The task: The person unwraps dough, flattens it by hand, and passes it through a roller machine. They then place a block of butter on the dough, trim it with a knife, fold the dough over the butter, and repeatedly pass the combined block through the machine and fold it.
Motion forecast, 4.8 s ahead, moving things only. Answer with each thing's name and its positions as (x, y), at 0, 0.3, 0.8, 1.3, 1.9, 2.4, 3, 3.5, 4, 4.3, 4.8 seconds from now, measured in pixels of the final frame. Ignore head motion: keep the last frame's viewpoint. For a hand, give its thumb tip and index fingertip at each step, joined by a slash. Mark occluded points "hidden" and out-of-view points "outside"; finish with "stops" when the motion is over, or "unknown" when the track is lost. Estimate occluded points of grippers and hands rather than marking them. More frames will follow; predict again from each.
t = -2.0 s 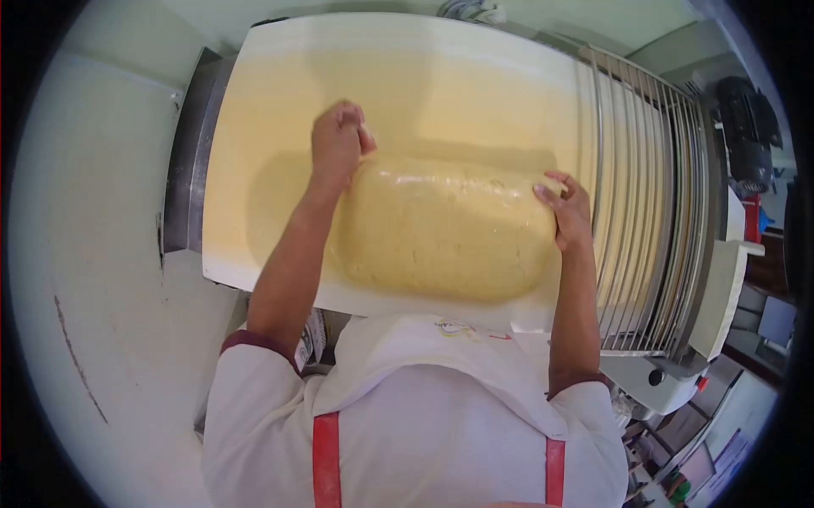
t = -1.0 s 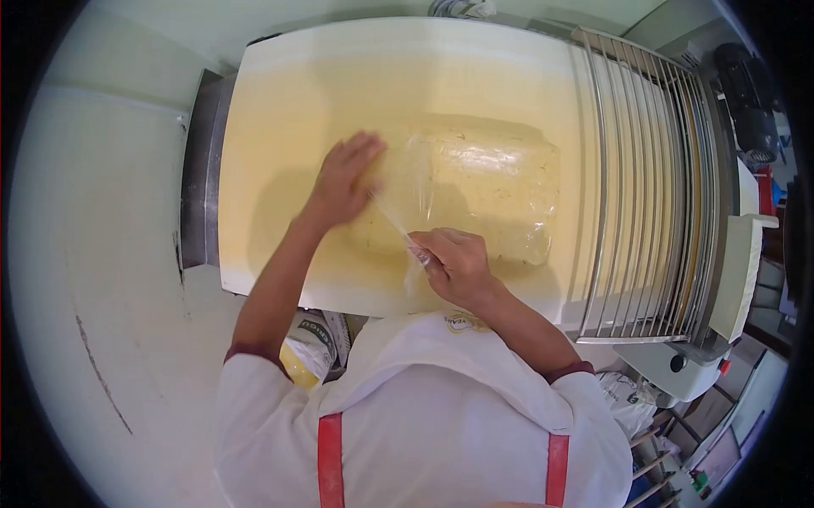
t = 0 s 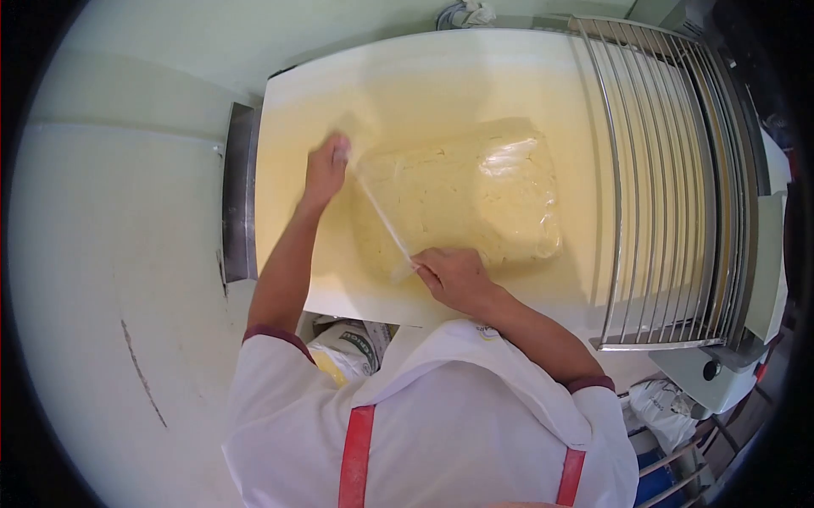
pale yellow dough: (460, 203) (460, 203) (460, 203) (435, 190) (450, 172) (449, 169) (449, 169) (405, 170) (478, 192) (415, 196) (415, 196)
clear plastic wrap: (426, 203) (538, 195) (571, 184) (351, 166) (319, 260) (319, 260) (306, 246) (305, 165) (440, 143) (310, 239) (221, 407)
left hand: (347, 145)/(350, 149) (565, 83)/(558, 102) (483, 108)/(471, 76) (440, 241)/(438, 238) (353, 194)/(343, 178) (359, 272)/(386, 283) (325, 204)/(328, 224) (164, 100)/(169, 155) (372, 89)/(372, 113) (215, 312)/(221, 316) (224, 415)/(205, 377)
right hand: (420, 266)/(422, 262) (592, 255)/(589, 259) (565, 135)/(560, 119) (292, 136)/(277, 128) unknown

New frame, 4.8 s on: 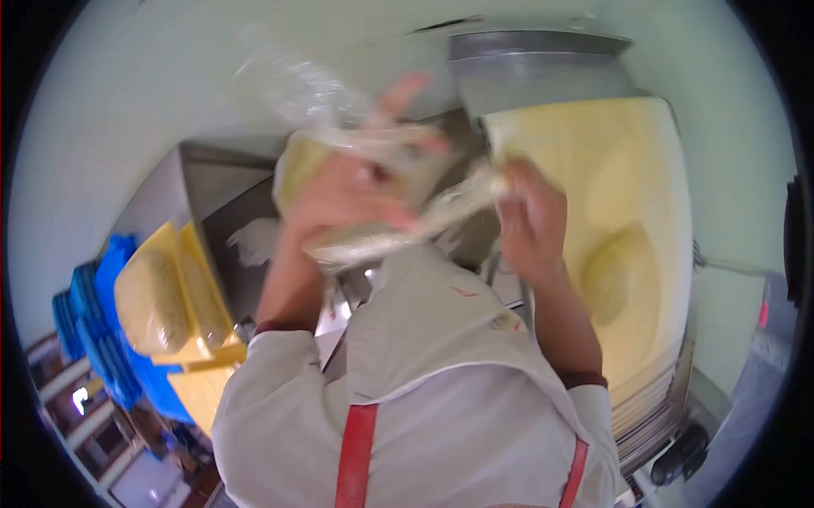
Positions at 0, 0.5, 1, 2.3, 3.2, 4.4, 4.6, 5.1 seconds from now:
pale yellow dough: (619, 290) (619, 290) (619, 290) (623, 305) (637, 298) (639, 317) (636, 313) (630, 320)
clear plastic wrap: (375, 178) (308, 184) hidden hidden hidden hidden hidden hidden
left hand: (413, 230)/(418, 101) (310, 222)/(304, 200) (365, 112)/(366, 103) (662, 248)/(656, 245) (656, 270)/(668, 256) (663, 339)/(680, 324) (654, 354)/(671, 341) (638, 360)/(658, 344)
right hand: (493, 197)/(492, 183) (492, 227)/(494, 212) (592, 343)/(598, 335) (648, 350)/(651, 349) (634, 249)/(665, 242) (640, 313)/(663, 304) (643, 327)/(665, 323) (624, 332)/(651, 328)

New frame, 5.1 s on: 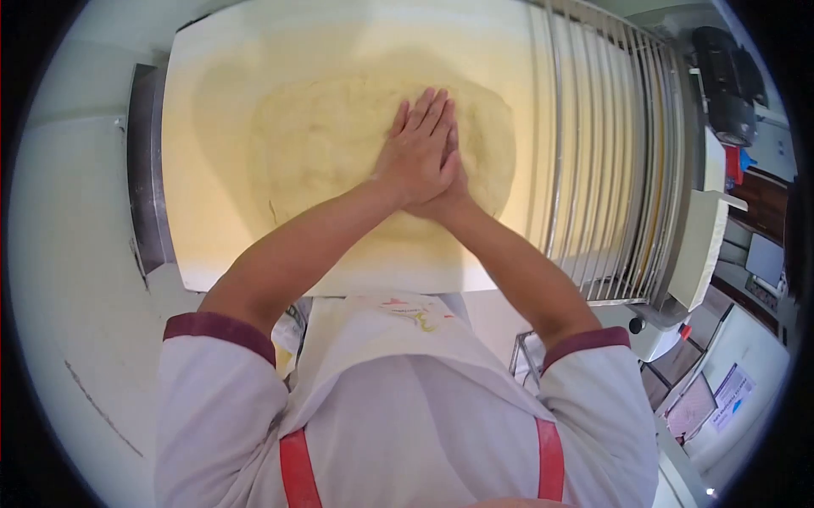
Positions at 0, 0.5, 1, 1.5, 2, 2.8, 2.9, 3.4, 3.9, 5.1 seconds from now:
pale yellow dough: (382, 155) (388, 152) (383, 154) (377, 158) (373, 151) (382, 153) (390, 149) (399, 155) (389, 153) (401, 151)
left hand: (456, 154)/(448, 101) (519, 119)/(518, 77) (406, 154)/(397, 109) unknown
right hand: (389, 178)/(407, 118) (451, 133)/(470, 80) (438, 146)/(475, 103) (363, 231)/(368, 186) (361, 238)/(360, 223) (517, 138)/(524, 120) (507, 113)/(516, 96) (498, 104)/(501, 96) (496, 117)/(520, 119) (509, 177)/(518, 168)

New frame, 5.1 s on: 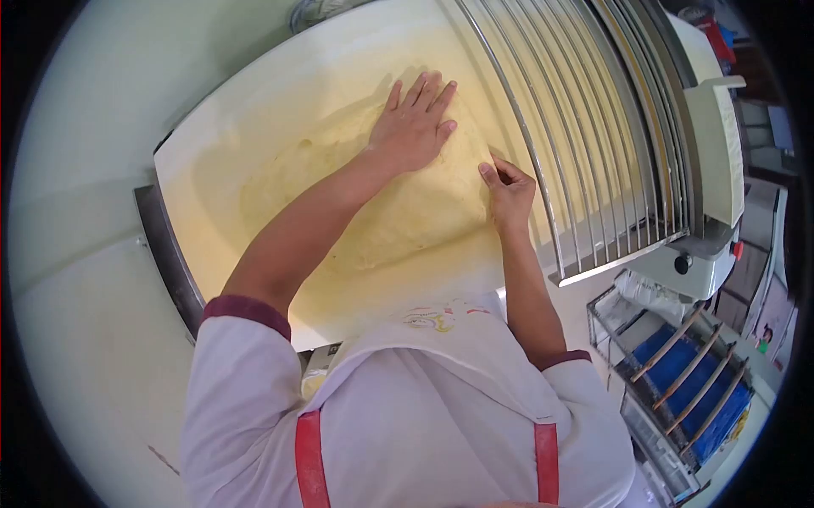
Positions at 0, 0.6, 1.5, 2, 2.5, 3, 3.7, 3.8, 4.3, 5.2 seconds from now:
pale yellow dough: (375, 184) (352, 193) (356, 194) (362, 189) (362, 188) (385, 154) stops
left hand: (451, 123)/(450, 82) (417, 184)/(391, 139) (310, 234)/(295, 206) (334, 287)/(330, 277) (480, 132)/(443, 104) (537, 284)/(522, 274) (681, 283)/(672, 282) (685, 282)/(678, 280) (693, 291)/(683, 283) (693, 290)/(684, 285)
right hand: (480, 167)/(488, 153) (421, 173)/(433, 122) (421, 198)/(428, 157) (568, 318)/(573, 300) (752, 223)/(754, 211) (728, 201)/(717, 191) (733, 209)/(723, 203) (734, 212)/(724, 206) (724, 205)/(717, 199) (717, 292)/(719, 293)

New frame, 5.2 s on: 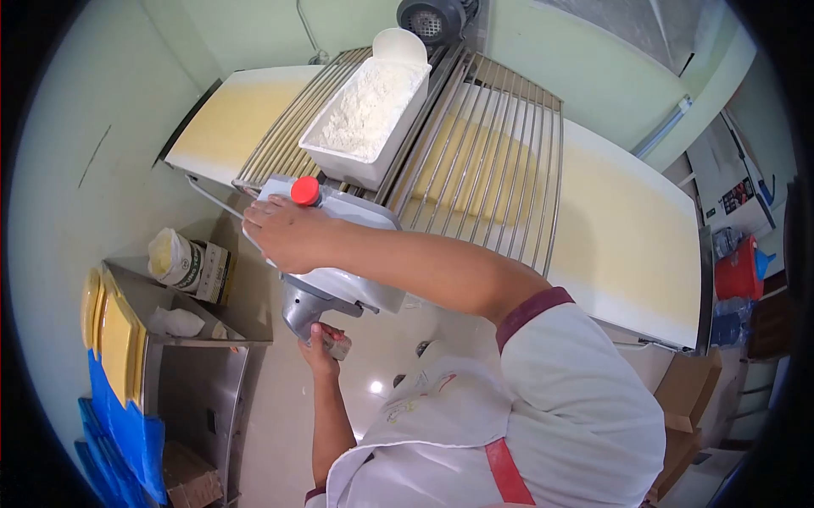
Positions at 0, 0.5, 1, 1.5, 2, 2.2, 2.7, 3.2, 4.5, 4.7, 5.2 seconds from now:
pale yellow dough: (471, 171) (471, 171) (471, 171) (471, 171) (471, 171) (471, 171) (471, 171) (471, 171) (258, 151) (231, 127) (206, 123)
left hand: (314, 324)/(327, 331) (316, 330)/(329, 334) (322, 323)/(334, 330) (324, 321)/(322, 324) (324, 325)/(312, 318) (312, 346)/(292, 328) (210, 276)/(208, 270) (186, 188)/(187, 186) (189, 125)/(192, 126) (188, 118)/(191, 113) (188, 127)/(189, 124)
right hand: (269, 253)/(254, 225) (249, 224)/(251, 217) (244, 223)/(257, 213) (251, 216)/(267, 205) (245, 220)/(264, 202) (232, 218)/(237, 196) (266, 77)/(295, 40) (432, 90)/(464, 73) (356, 189)/(393, 189) (310, 58)/(327, 47) (191, 116)/(193, 114)

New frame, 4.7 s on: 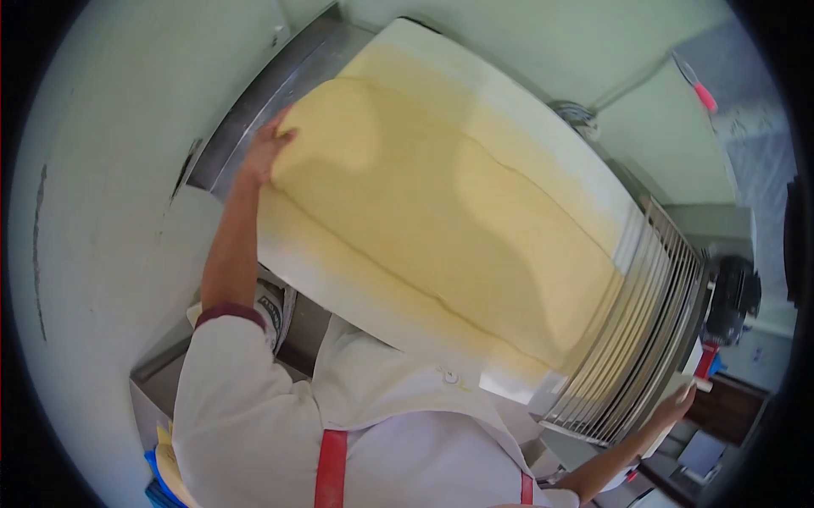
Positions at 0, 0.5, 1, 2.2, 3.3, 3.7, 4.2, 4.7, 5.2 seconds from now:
pale yellow dough: (439, 210) (392, 199) (383, 180) (507, 251) (510, 266) (474, 240) (455, 217) (449, 217) (437, 204)
left hand: (297, 131)/(299, 108) (305, 166)/(293, 144) (285, 181)/(277, 151) (513, 147)/(526, 134) (569, 232)/(564, 229) (529, 199)/(526, 198) (513, 168)/(506, 161) (495, 157)/(496, 156) (462, 136)/(464, 136)
right hand: (686, 385)/(695, 384) (309, 129)/(309, 118) (358, 78)/(363, 66) (564, 335)/(578, 337) (504, 322)/(517, 329) (450, 292)/(477, 302) (417, 280)/(445, 290) (379, 254)/(411, 267) (346, 236)/(379, 244)

